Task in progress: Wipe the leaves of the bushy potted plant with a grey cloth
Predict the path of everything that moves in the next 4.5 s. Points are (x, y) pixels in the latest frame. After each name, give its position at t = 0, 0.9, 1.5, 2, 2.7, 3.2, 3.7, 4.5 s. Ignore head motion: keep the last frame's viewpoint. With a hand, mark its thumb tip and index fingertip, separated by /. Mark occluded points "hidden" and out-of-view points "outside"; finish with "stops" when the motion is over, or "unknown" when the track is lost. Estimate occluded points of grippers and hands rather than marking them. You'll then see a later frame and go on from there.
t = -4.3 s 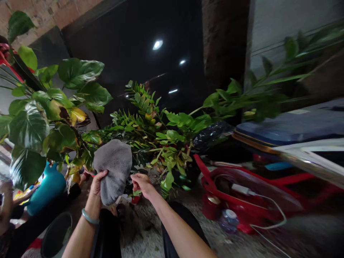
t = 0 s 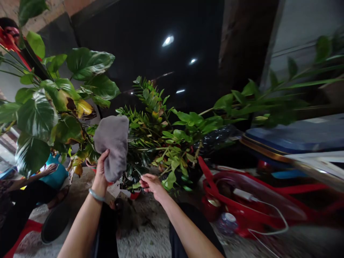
grey cloth: (113, 145) (139, 181) (134, 179) (134, 185) (127, 170) (125, 192) (117, 200) (94, 163)
left hand: (110, 151)/(111, 149) (134, 173)/(138, 172) (131, 173)/(135, 173) (130, 176)/(133, 175) (118, 169)/(122, 166) (116, 189)/(121, 186) (109, 193)/(114, 192) (91, 170)/(93, 166)

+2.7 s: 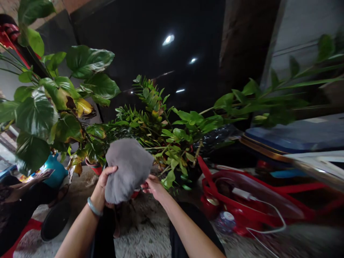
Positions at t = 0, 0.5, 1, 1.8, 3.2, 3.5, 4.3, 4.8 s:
grey cloth: (126, 169) (124, 191) (116, 200) (93, 162) (133, 178) (130, 183) (120, 200) (134, 215)
left hand: (117, 168)/(122, 166) (115, 189)/(120, 185) (108, 193)/(114, 191) (91, 169)/(92, 165) (130, 177)/(134, 172) unknown
right hand: (140, 176)/(141, 179) (140, 179)/(141, 179) (140, 177)/(142, 180) (141, 178)/(142, 179) (141, 177)/(143, 180) (142, 177)/(143, 179) (142, 179)/(138, 185) (132, 218)/(136, 212)

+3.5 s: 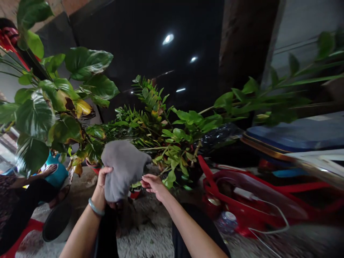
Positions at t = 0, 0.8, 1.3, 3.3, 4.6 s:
grey cloth: (129, 184) (119, 200) (133, 216) (119, 181) (111, 178)
right hand: (142, 177)/(142, 179) (142, 179)/(137, 185) (131, 219)/(135, 212) (139, 222)/(140, 219) (131, 171)/(134, 174)

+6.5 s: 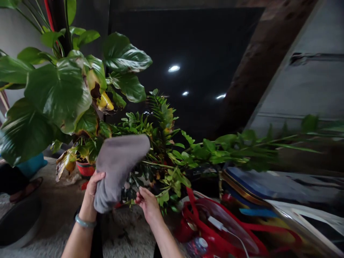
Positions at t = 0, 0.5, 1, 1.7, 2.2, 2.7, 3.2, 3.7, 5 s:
grey cloth: (118, 168) (130, 175) (130, 182) (108, 156) (101, 162) (115, 193) (139, 195) (135, 196) (146, 162)
left hand: (108, 173)/(108, 163) (124, 170)/(124, 167) (126, 174)/(126, 169) (104, 163)/(104, 156) (94, 166)/(92, 164) (109, 189)/(110, 186) (135, 188)/(137, 177) (136, 187)/(136, 178) (143, 160)/(138, 151)

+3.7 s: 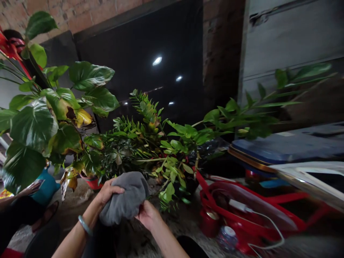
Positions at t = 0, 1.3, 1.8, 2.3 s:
grey cloth: (125, 197) (125, 164) (127, 185) (128, 204)
left hand: (124, 189)/(125, 180) (121, 163)/(118, 156) (122, 180)/(120, 171) (126, 198)/(123, 191)

